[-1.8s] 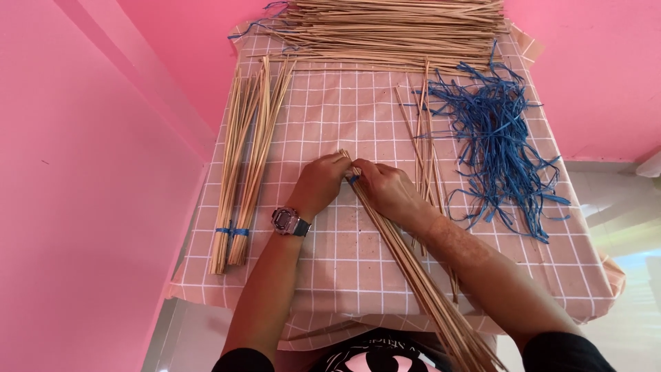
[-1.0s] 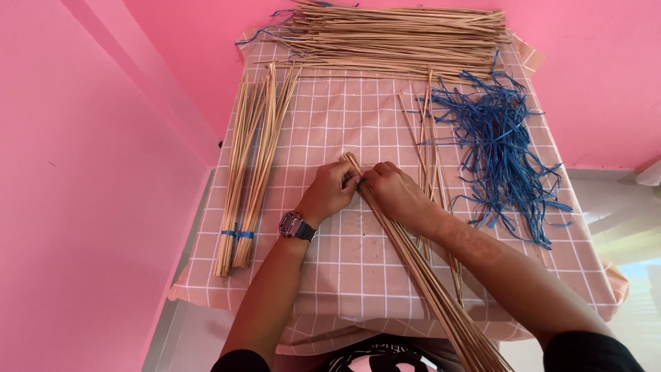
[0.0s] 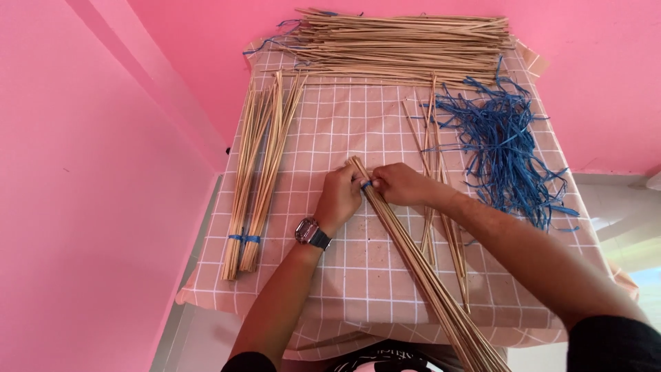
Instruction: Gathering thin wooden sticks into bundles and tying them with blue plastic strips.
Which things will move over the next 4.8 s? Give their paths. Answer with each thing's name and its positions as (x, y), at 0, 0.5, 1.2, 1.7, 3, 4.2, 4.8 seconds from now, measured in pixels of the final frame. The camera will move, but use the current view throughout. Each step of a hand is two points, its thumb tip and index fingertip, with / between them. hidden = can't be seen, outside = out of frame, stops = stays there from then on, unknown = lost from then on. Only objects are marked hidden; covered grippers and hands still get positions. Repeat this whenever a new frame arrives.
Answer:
left hand: (366, 180)/(363, 184) (363, 179)/(356, 162) (363, 180)/(353, 156) (362, 181)/(347, 159) (364, 185)/(358, 165) (363, 184)/(374, 173) (363, 182)/(348, 166)
right hand: (376, 185)/(381, 186) (370, 182)/(371, 187) (370, 185)/(368, 169) (368, 182)/(376, 163) (367, 181)/(361, 175) (368, 182)/(374, 158) (372, 176)/(364, 167)

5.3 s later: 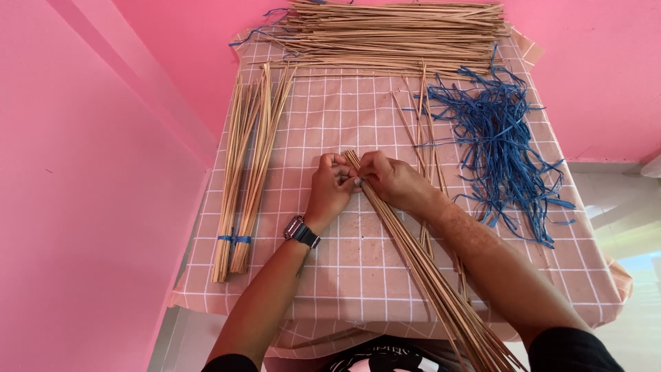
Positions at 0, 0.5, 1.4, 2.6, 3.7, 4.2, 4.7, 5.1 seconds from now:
left hand: (358, 179)/(343, 161) (364, 185)/(348, 161) (353, 173)/(355, 175) (357, 178)/(345, 161) (362, 177)/(356, 169) (363, 176)/(363, 168) (360, 179)/(355, 167) (360, 180)/(358, 168)

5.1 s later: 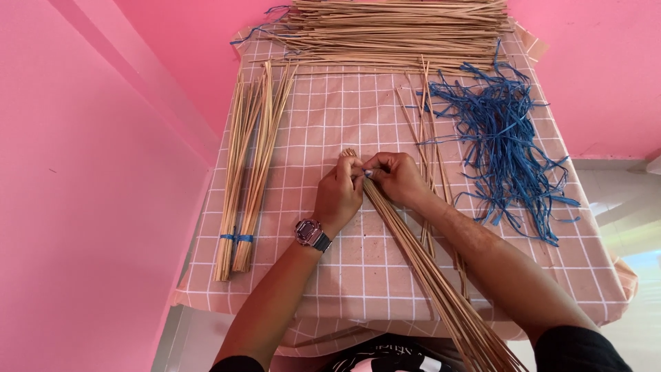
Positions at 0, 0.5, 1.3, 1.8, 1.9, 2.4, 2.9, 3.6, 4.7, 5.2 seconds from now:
left hand: (361, 177)/(359, 165) (361, 179)/(356, 163) (363, 175)/(369, 170) (360, 176)/(358, 166) (360, 176)/(346, 160) (356, 176)/(344, 161) (356, 176)/(347, 161) (358, 176)/(346, 161) (356, 167)/(362, 157) (365, 171)/(364, 169)
right hand: (364, 173)/(360, 170) (361, 174)/(357, 168) (369, 173)/(375, 149) (363, 174)/(378, 148) (364, 174)/(379, 147) (374, 172)/(366, 162) (369, 184)/(372, 166) (369, 178)/(378, 158) (371, 175)/(369, 158) (365, 176)/(367, 168)

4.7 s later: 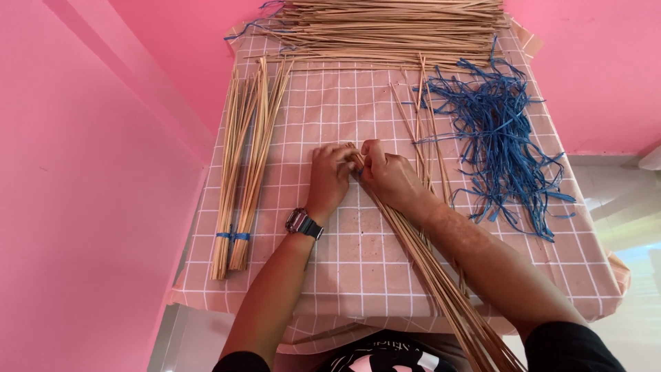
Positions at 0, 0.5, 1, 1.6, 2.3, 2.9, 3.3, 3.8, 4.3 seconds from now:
left hand: (353, 163)/(359, 153) (363, 167)/(362, 165) (362, 166)/(361, 163) (358, 166)/(356, 166) (353, 163)/(355, 159) (349, 167)/(354, 165) (357, 165)/(357, 168) (354, 161)/(354, 168) (321, 148)/(324, 129)
right hand: (369, 171)/(367, 154) (363, 172)/(365, 164) (362, 169)/(362, 156) (365, 173)/(364, 155) (366, 173)/(365, 151) (370, 175)/(369, 152) (367, 174)/(367, 151) (368, 174)/(366, 157) (376, 203)/(385, 192)

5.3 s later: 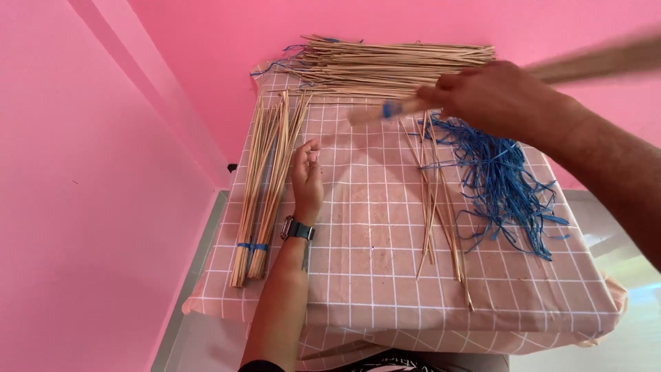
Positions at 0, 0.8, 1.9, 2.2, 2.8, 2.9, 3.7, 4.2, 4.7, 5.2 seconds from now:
bundle of wooden sticks tied with a blue strip: (516, 77) (421, 75) (421, 99) (418, 98) (425, 109) (421, 109) (445, 139) (438, 145) (448, 101) (434, 109)
left hand: (314, 156)/(317, 142) (397, 213)/(408, 195) (398, 224)/(410, 197) (364, 192)/(382, 168) (369, 181)/(383, 167) (380, 194)/(388, 177) (409, 238)/(411, 187) (426, 230)/(425, 200) (346, 165)/(359, 160) (358, 174)/(374, 174)
right hand: (458, 113)/(417, 89) (376, 125)/(382, 100) (370, 126)/(383, 126) (380, 108)/(379, 97) (395, 123)/(393, 149) (389, 120)/(389, 147) (445, 102)/(432, 114) (431, 115)/(419, 124) (432, 129)/(412, 139) (407, 144)/(403, 162)

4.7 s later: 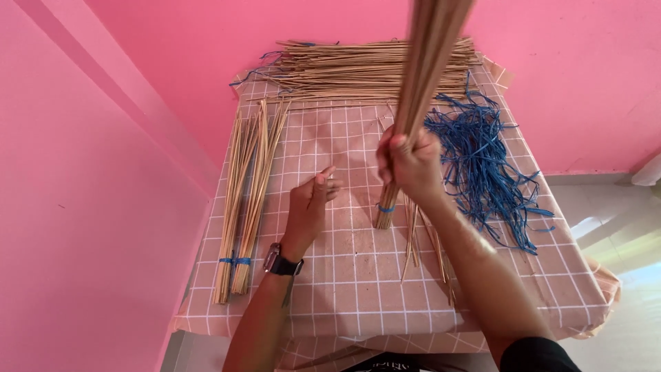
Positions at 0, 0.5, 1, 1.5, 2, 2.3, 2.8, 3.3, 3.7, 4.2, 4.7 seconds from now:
bundle of wooden sticks tied with a blue strip: (413, 103) (399, 113) (384, 123) (415, 137) (388, 138) (391, 139) (364, 163) (250, 174) (245, 192) stops
left hand: (318, 175)/(334, 167) (333, 182)/(352, 180) (335, 181)/(356, 184) (337, 180)/(358, 184) (329, 180)/(352, 184) (332, 182)/(355, 183) (373, 224)/(353, 188) (254, 206)/(235, 184) (244, 224)/(228, 206) (251, 208)/(227, 198) (257, 232)/(227, 205)
right hand: (398, 134)/(382, 144) (374, 150)/(374, 168) (363, 156)/(365, 170) (373, 182)/(374, 198) (355, 199)/(360, 216) (357, 196)/(362, 214) (349, 174)/(337, 181) (384, 156)/(374, 145) stops

